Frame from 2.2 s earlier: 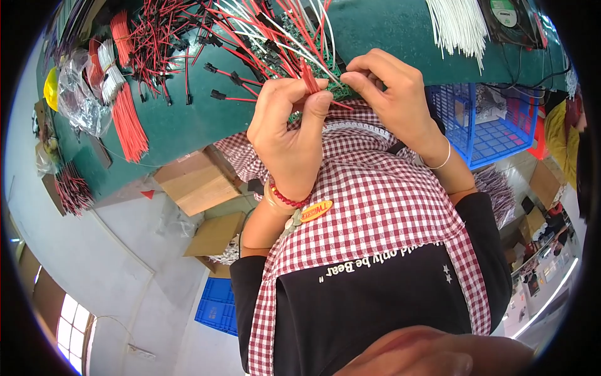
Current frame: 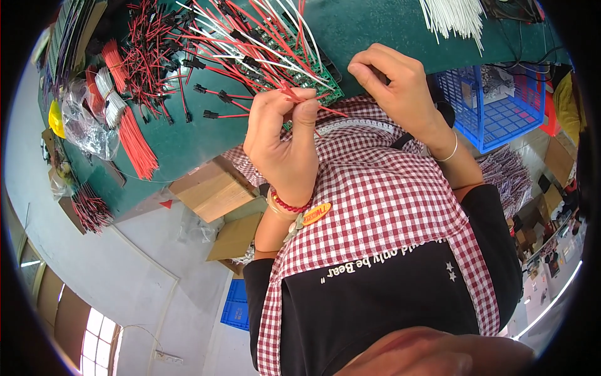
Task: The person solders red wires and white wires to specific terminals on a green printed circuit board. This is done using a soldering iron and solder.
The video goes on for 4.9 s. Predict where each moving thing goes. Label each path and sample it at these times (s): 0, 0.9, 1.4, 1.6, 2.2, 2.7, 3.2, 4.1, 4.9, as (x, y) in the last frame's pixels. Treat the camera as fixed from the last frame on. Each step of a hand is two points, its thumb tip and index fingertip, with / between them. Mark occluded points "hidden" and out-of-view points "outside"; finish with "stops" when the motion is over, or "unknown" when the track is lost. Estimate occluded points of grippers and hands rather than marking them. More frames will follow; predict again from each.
brown cardboard sheet: hidden outside hidden outside outside (364, 44) (339, 42) (295, 56) (295, 53)
small bunch of red wires: (296, 97) (113, 132) hidden hidden hidden hidden hidden hidden hidden
left hand: (305, 99)/(299, 94) (113, 133)/(111, 135) (135, 127)/(131, 134) (201, 107)/(201, 102) (246, 69)/(241, 72) (239, 84)/(230, 90) (322, 123)/(298, 117) (272, 74)/(266, 75) (271, 70)/(257, 70)
right hand: (352, 70)/(357, 67) outside unknown

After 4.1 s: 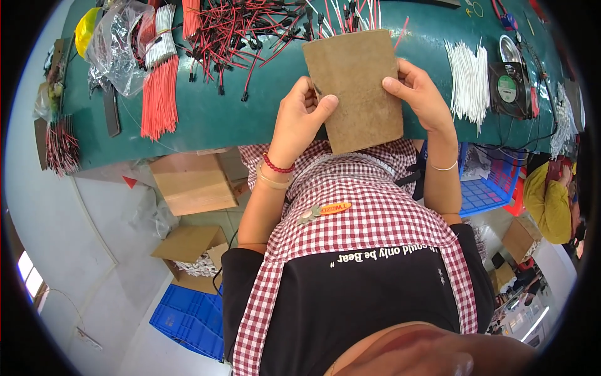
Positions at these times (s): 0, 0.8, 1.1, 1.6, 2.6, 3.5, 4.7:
green circuit board with red and white wires: hidden hidden hidden hidden (413, 79) (356, 99) (339, 112)
brown cardboard sheet: (355, 90) (350, 88) (347, 87) (343, 75) (408, 86) (360, 115) (338, 115)
left hand: (334, 95)/(324, 94) (327, 92)/(313, 87) (325, 90)/(313, 75) (319, 74)/(306, 58) (377, 110)/(377, 68) (362, 130)/(378, 95) (352, 136)/(363, 116)
right hand: (383, 79)/(376, 69) (372, 76)/(379, 73) (369, 76)/(374, 71) (364, 61)/(366, 56) (412, 81)/(411, 54) (379, 98)/(362, 85) (398, 1)/outside

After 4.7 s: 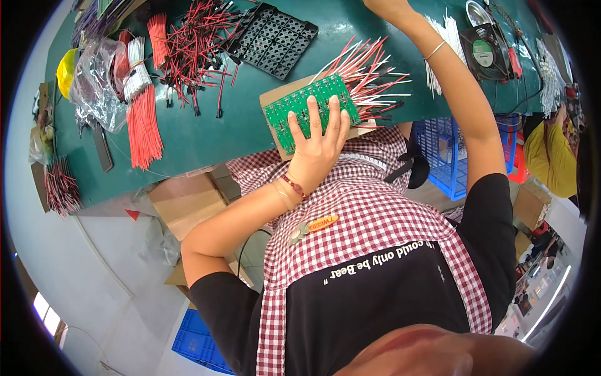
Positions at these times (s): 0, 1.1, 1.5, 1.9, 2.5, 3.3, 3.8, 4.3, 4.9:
green circuit board with red and white wires: (311, 113) (317, 105) (319, 102) (316, 104) (315, 101) (321, 102) (315, 105) stops
brown cardboard sheet: (315, 117) (321, 108) (322, 106) (316, 108) (317, 104) (324, 105) (318, 108) stops
gray and red soldering iron: hidden hidden hidden (528, 56) (551, 89) (368, 58) (351, 73) (344, 71) (345, 68)
left hand: (333, 134)/(340, 112) (351, 131)/(348, 101) (339, 133)/(353, 102) (331, 134)/(344, 102) (336, 133)/(340, 112) (346, 128)/(349, 112) (349, 133)/(351, 113) (142, 70)/(149, 57) (147, 52)/(148, 45)
right hand: outside (374, 65)/(356, 54) (410, 44)/(400, 23) (528, 68)/(525, 66) (554, 90)/(549, 84) (363, 75)/(358, 59) (347, 94)/(346, 77) (344, 88)/(337, 76) (346, 86)/(337, 72)

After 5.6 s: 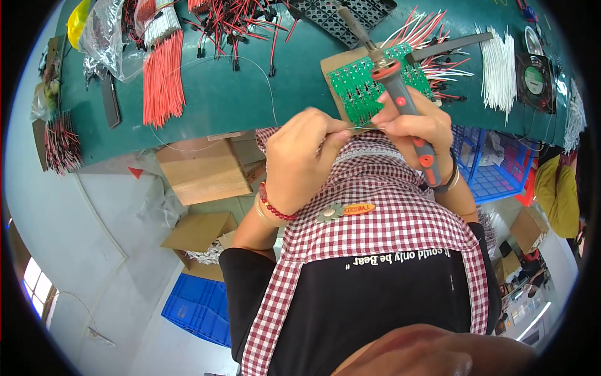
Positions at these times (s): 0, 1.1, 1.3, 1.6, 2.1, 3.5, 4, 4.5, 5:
gray and red soldering iron: (398, 96) (421, 123) (414, 121) (408, 120) (406, 121) (411, 130) (411, 117) (410, 120) (410, 128)
thin silver solder wire: (271, 94) (262, 92) (266, 93) (268, 89) (268, 86) (268, 84) (270, 75) stops
left hand: (344, 132)/(334, 129) (314, 123)/(301, 123) (321, 124)/(311, 123) (326, 117)/(316, 118) (328, 111)/(320, 112) (332, 111)/(324, 113) (339, 105)/(330, 105) unknown
right hand: (377, 129)/(387, 121) (412, 128)/(419, 108) (403, 121)/(408, 102) (396, 121)/(400, 103) (397, 124)/(398, 107) (402, 133)/(404, 113) (402, 119)/(404, 102) (401, 125)/(401, 106) (402, 133)/(401, 113)

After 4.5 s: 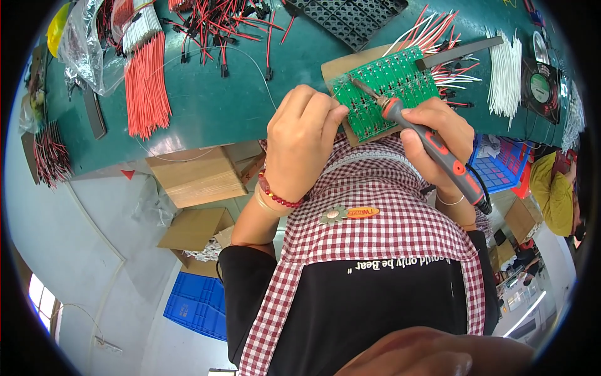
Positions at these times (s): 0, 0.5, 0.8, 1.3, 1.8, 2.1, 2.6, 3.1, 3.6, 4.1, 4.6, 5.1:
gray and red soldering iron: (420, 133) (419, 141) (435, 132) (426, 129) (426, 136) (440, 134) (431, 126) (432, 136) (444, 125) (439, 126) (449, 125) (450, 130)
thin silver solder wire: (264, 77) (264, 77) (266, 75) (264, 73) (265, 74) (264, 72) (259, 67) (262, 67) (261, 62) (261, 59) (264, 58) (267, 56)
right hand: (407, 132)/(408, 114) (407, 142)/(409, 122) (423, 133)/(427, 116) (415, 130)/(416, 111) (414, 136)/(416, 117) (427, 131)/(431, 113) (421, 126)/(423, 110) (423, 136)/(425, 117) (432, 124)/(436, 107) (429, 126)/(431, 109) (438, 122)/(441, 106) (439, 128)/(441, 111)

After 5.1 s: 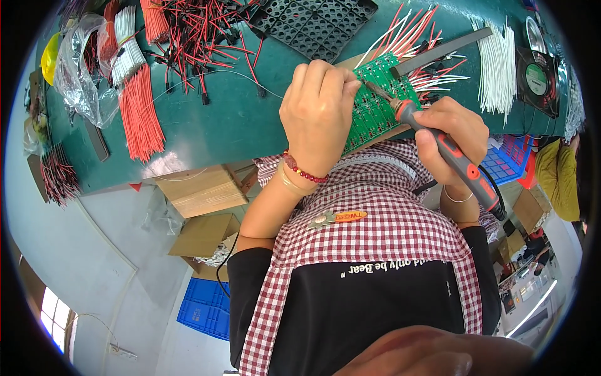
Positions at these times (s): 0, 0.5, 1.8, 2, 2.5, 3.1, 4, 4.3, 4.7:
gray and red soldering iron: (432, 134) (437, 125) (447, 99) (418, 111) (454, 133) (443, 124) (467, 58) (464, 54) (466, 45)
thin silver solder wire: (246, 76) (248, 71) (258, 70) (258, 73) (233, 101) (235, 102) (244, 101) (245, 103) (246, 106)
left hand: (352, 84)/(345, 81) (358, 75)/(346, 73) (370, 112)/(359, 108) (383, 132)/(377, 129) (327, 99)/(320, 106) (329, 101)/(321, 107) (342, 101)/(334, 107) (339, 99)/(333, 107) (343, 107)/(337, 114)
right hand: (420, 132)/(422, 115) (428, 120)/(428, 103) (419, 134)/(430, 103) (397, 137)/(406, 123) (444, 131)/(443, 108) (433, 120)/(433, 103) (470, 59)/(461, 50) (465, 54)/(458, 47) (474, 48)/(465, 42)

